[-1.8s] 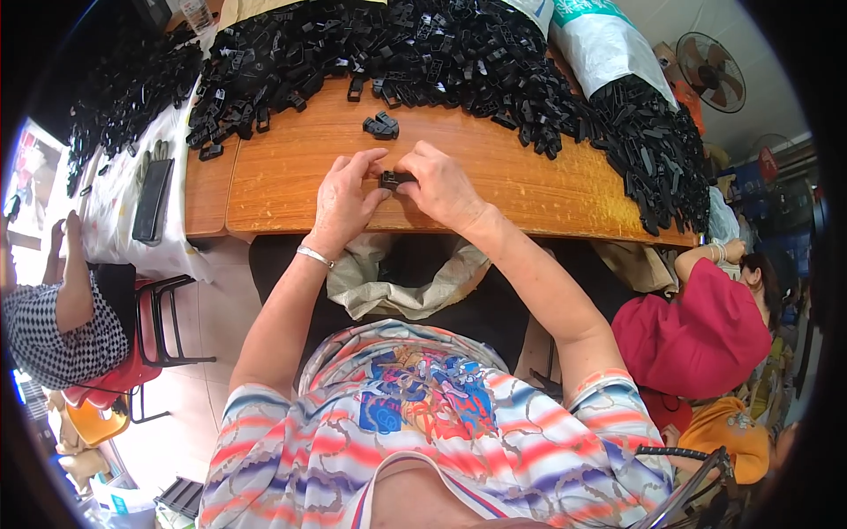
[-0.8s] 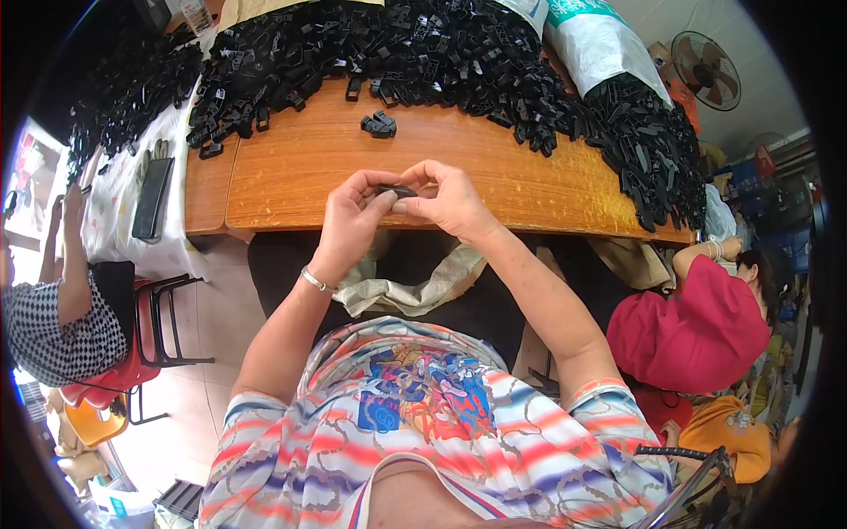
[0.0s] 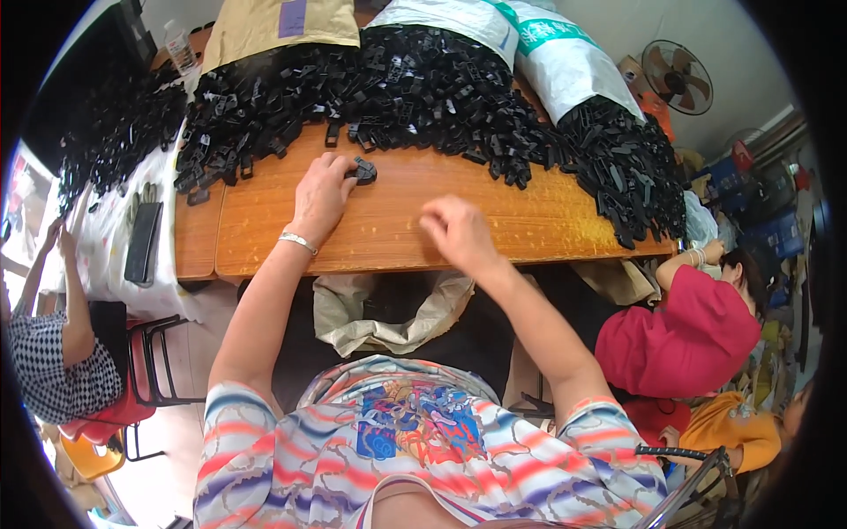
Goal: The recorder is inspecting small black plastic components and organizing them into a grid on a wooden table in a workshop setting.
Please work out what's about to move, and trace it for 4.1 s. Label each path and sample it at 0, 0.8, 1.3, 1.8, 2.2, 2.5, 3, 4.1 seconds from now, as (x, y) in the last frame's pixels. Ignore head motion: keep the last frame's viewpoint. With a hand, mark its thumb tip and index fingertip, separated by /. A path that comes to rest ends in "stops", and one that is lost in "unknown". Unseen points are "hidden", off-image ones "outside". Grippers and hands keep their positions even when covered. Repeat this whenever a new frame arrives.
black plastic clip frame: (360, 173) (368, 211) (364, 213) (365, 213) (380, 227) (387, 241) (393, 259) hidden
black plastic clip frame: (368, 167) (368, 167) (368, 167) (368, 167) (368, 167) (368, 167) (368, 167) (373, 199)
black plastic clip insert: hidden (437, 187) (384, 206) (375, 210) (389, 225) (394, 240) (396, 259) hidden
left hand: (352, 181)/(352, 167) (357, 220)/(355, 203) (356, 222)/(354, 204) (357, 224)/(354, 206) (378, 226)/(375, 216) (381, 244)/(379, 229) (383, 267)/(382, 259) (363, 197)/(361, 188)
right hand: (425, 219)/(429, 212) (442, 191)/(444, 181) (394, 211)/(394, 198) (380, 215)/(381, 206) (395, 230)/(390, 214) (391, 256)/(387, 233) (392, 273)/(390, 254) (459, 158)/(463, 145)

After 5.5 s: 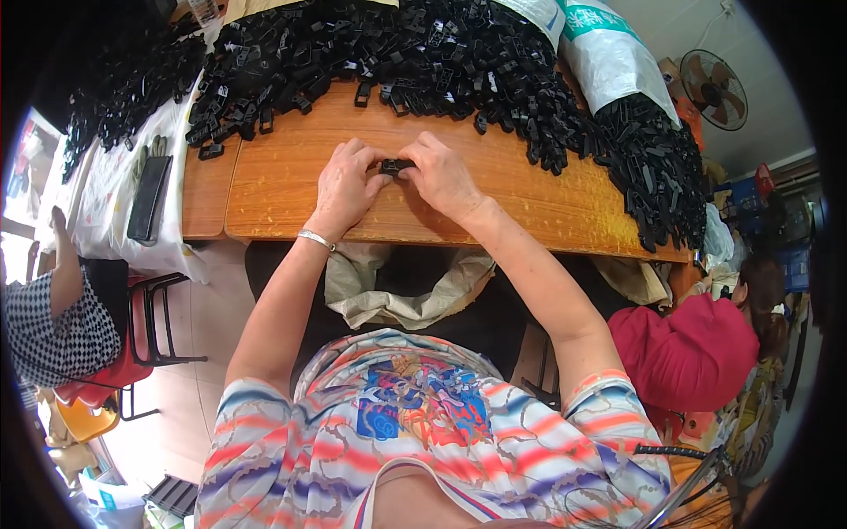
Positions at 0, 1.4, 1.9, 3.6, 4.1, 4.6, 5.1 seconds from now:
black plastic clip frame: (363, 94) (363, 94) (372, 110) (399, 178) hidden hidden hidden
black plastic clip insert: hidden hidden (475, 120) (408, 177) hidden hidden hidden
black plastic clip frame: hidden hidden hidden hidden hidden (361, 117) (371, 140)
black plastic clip insert: hidden hidden hidden hidden hidden (413, 104) (416, 143)
black plastic clip frame: hidden hidden hidden hidden hidden (400, 102) (382, 115)
left hand: (383, 176)/(380, 159) (363, 120)/(356, 104) (366, 124)/(362, 119) (391, 177)/(378, 175) (389, 110)/(391, 87) (358, 126)/(360, 113) (356, 149)/(363, 141)
right hand: (404, 172)/(403, 158) (429, 233)/(435, 218) (469, 125)/(483, 119) (399, 191)/(401, 174) (413, 266)/(413, 246) (416, 112)/(418, 101) (422, 153)/(431, 139)

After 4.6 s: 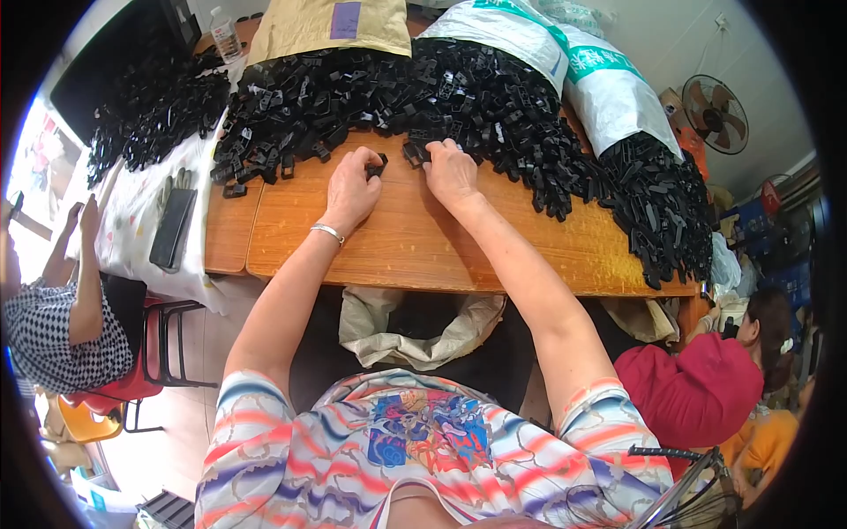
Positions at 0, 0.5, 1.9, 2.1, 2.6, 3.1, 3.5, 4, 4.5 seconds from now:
black plastic clip frame: (376, 167) (385, 190) (405, 218) (412, 219) (417, 279) hidden hidden hidden hidden
black plastic clip insert: (425, 153) (427, 192) (418, 216) (421, 217) (425, 276) hidden hidden hidden hidden
black plastic clip frame: (412, 153) (395, 166) (395, 166) (395, 166) (395, 166) (399, 179) (390, 197) (416, 210) (414, 209)
black plastic clip insert: hidden hidden hidden hidden hidden (414, 135) (414, 174) (434, 201) (424, 207)
left hand: (372, 176)/(375, 163) (371, 198)/(377, 191) (401, 227)/(398, 210) (405, 217)/(396, 211) (394, 220)/(397, 208) (393, 184)/(392, 171) (393, 209)/(387, 185) (403, 208)/(414, 186) (409, 215)/(404, 201)
right hand: (427, 161)/(429, 151) (432, 202)/(442, 188) (418, 224)/(420, 212) (419, 226)/(420, 213) (426, 283)/(431, 265) (418, 142)/(419, 132) (415, 184)/(419, 170) (433, 210)/(435, 195) (426, 213)/(425, 200)

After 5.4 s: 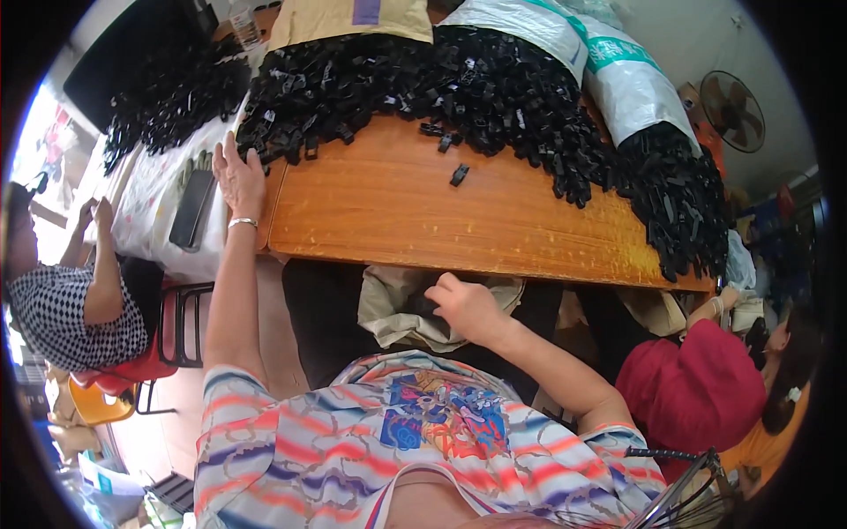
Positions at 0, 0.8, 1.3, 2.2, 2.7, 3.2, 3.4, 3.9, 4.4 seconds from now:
black plastic clip insert: (459, 175) (456, 181) (476, 195) (443, 204) (438, 211) (450, 283) hidden hidden hidden
black plastic clip frame: hidden (407, 190) (435, 195) (429, 208) (431, 214) (443, 283) hidden hidden hidden
bunch of black plastic parts: (259, 148) (402, 149) (410, 160) stops
black plastic clip frame: hidden hidden hidden hidden hidden hidden (392, 198) (437, 207) (435, 208)
black plastic clip insert: hidden hidden hidden hidden hidden hidden hidden (543, 184) (496, 183)
left hand: (250, 149)/(227, 133) (390, 159)/(372, 138) (436, 210)/(436, 185) (423, 219)/(422, 200) (423, 209)/(418, 204) (389, 211)/(388, 192) (393, 207)/(395, 196) (431, 217)/(438, 190) (425, 214)/(435, 193)
right hand: (437, 312)/(432, 296) (465, 184)/(459, 177) (472, 199)/(476, 187) (447, 211)/(444, 198) (435, 218)/(429, 205) (447, 295)/(448, 275) (497, 256)/(501, 244) (539, 186)/(549, 176) (501, 190)/(502, 180)

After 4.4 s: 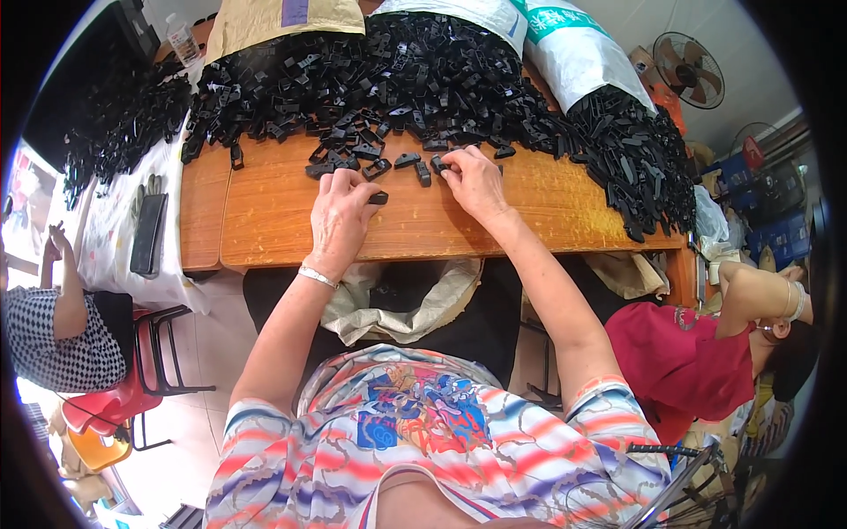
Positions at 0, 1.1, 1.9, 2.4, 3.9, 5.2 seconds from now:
black plastic clip frame: (377, 198) (376, 204) (376, 207) (387, 209) (392, 239) (392, 239)
black plastic clip insert: (439, 164) (432, 199) (388, 204) (393, 206) (395, 239) (395, 239)
black plastic clip frame: (377, 168) (377, 168) (377, 168) (377, 168) (385, 192) (382, 194)
black plastic clip insert: hidden hidden hidden hidden (432, 200) (394, 189)
left hand: (369, 206)/(375, 183) (365, 217)/(358, 200) (374, 218)/(367, 203) (376, 206)/(366, 205) (377, 200)/(374, 185) (375, 206)/(370, 190)
right hand: (446, 170)/(446, 160) (436, 209)/(441, 193) (395, 212)/(392, 197) (394, 213)/(391, 196) (431, 204)/(436, 190) (400, 193)/(399, 178)

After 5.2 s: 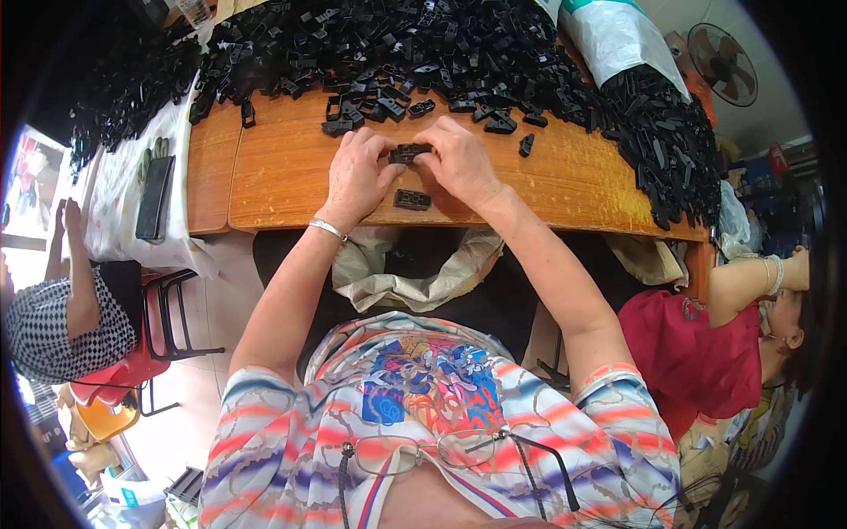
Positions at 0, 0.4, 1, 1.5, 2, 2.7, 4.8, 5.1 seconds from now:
black plastic clip frame: (404, 155) (412, 153) (413, 189) stops
black plastic clip insert: (417, 149) (419, 151) (417, 189) stops
black plastic clip frame: (336, 127) (336, 127) (340, 126) (373, 142) (384, 145) (382, 152) (413, 177) (413, 177)
black plastic clip insert: hidden hidden (421, 108) (425, 134) (429, 138) (394, 147) (418, 177) (418, 177)
black plastic clip insert: hidden hidden hidden hidden hidden hidden (420, 136) (402, 148)
left hand: (395, 166)/(390, 150) (399, 158)/(391, 154) (342, 133)/(336, 117) (388, 161)/(369, 139) (373, 147)/(383, 129) (382, 167)/(371, 147) (381, 157)/(379, 140) (384, 158)/(380, 146)
right hand: (423, 154)/(422, 139) (414, 161)/(415, 146) (413, 116)/(419, 106) (446, 139)/(430, 139) (432, 145)/(437, 132) (398, 152)/(396, 138) (426, 145)/(428, 132) (406, 155)/(403, 141)

